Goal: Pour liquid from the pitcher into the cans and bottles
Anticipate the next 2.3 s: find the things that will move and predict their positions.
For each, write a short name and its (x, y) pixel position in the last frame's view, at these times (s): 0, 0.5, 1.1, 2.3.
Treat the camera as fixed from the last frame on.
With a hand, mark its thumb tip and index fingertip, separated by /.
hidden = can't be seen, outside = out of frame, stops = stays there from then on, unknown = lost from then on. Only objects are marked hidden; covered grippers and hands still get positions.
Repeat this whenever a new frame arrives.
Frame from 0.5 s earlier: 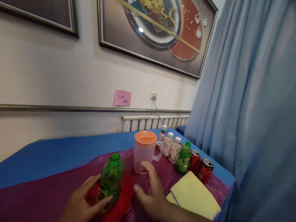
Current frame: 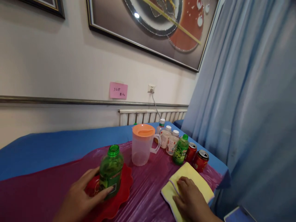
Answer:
green plastic bottle: (111, 172) (111, 172) (115, 177) (190, 162)
yellow cloth: (186, 188) (178, 196) (176, 199) (176, 199)
left hand: (109, 187)/(102, 169) (111, 184)/(104, 167) (113, 191)/(111, 173) (96, 173)/(95, 163)
right hand: (178, 195)/(176, 188) (177, 182)/(175, 183) (107, 197)/(113, 167) (192, 173)/(196, 163)

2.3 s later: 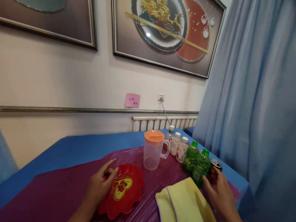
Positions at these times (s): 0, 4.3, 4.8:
yellow cloth: (183, 202) (182, 191) (178, 188)
right hand: (202, 180)/(207, 170) (198, 208)/(192, 203) (211, 188)/(210, 175)

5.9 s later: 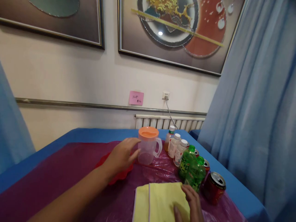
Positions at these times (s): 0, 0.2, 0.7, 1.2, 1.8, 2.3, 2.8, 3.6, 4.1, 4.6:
clear plastic pitcher: (148, 147) (148, 147) (147, 148) (149, 155) (149, 157) stops
orange pitcher lid: (148, 132) (150, 132) (150, 133) (151, 137) (151, 141) (152, 140) (150, 140) (148, 143) (150, 141) (150, 141)
left hand: (139, 151)/(142, 144) (146, 137)/(148, 133) (148, 135)/(149, 133) (153, 136)/(150, 137) (153, 137)/(150, 134) (151, 139)/(151, 142) (149, 140)/(149, 142) (149, 139)/(147, 142) (148, 145)/(146, 147) unknown
right hand: (180, 200)/(184, 188) (171, 187)/(173, 175) (158, 142)/(157, 148) (161, 141)/(163, 151) (162, 144)/(163, 154) stops

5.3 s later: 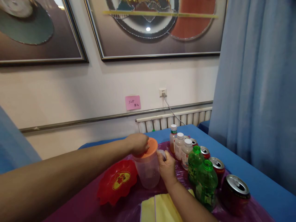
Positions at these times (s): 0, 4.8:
clear plastic pitcher: (148, 167) (139, 174)
orange pitcher lid: (149, 149) outside
green plastic bottle: (206, 184) (140, 155)
right hand: (158, 152)/(161, 161) (140, 148)/(141, 147)

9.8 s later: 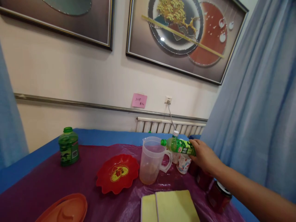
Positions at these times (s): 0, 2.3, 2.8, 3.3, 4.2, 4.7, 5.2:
green plastic bottle: (179, 146) (156, 141) (160, 140) (166, 155) (50, 157) (53, 159) (53, 159)
white-capped bottle with white label: (184, 163) (184, 163) (184, 163) (184, 163) (184, 163) (188, 156) (194, 165)
right hand: (192, 154)/(188, 143) (158, 137)/(153, 134) (165, 136)/(159, 133) (168, 173)/(167, 155) unknown

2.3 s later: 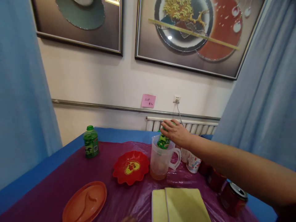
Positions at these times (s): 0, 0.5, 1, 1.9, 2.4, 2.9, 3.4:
green plastic bottle: (164, 138) (168, 137) (174, 151) (78, 148) (81, 150) stops
white-capped bottle with white label: (194, 163) (194, 163) (194, 163) (194, 163) (196, 153) (202, 161) (217, 164)
right hand: (166, 134)/(162, 131) (173, 133)/(167, 130) (175, 168)/(175, 151) unknown

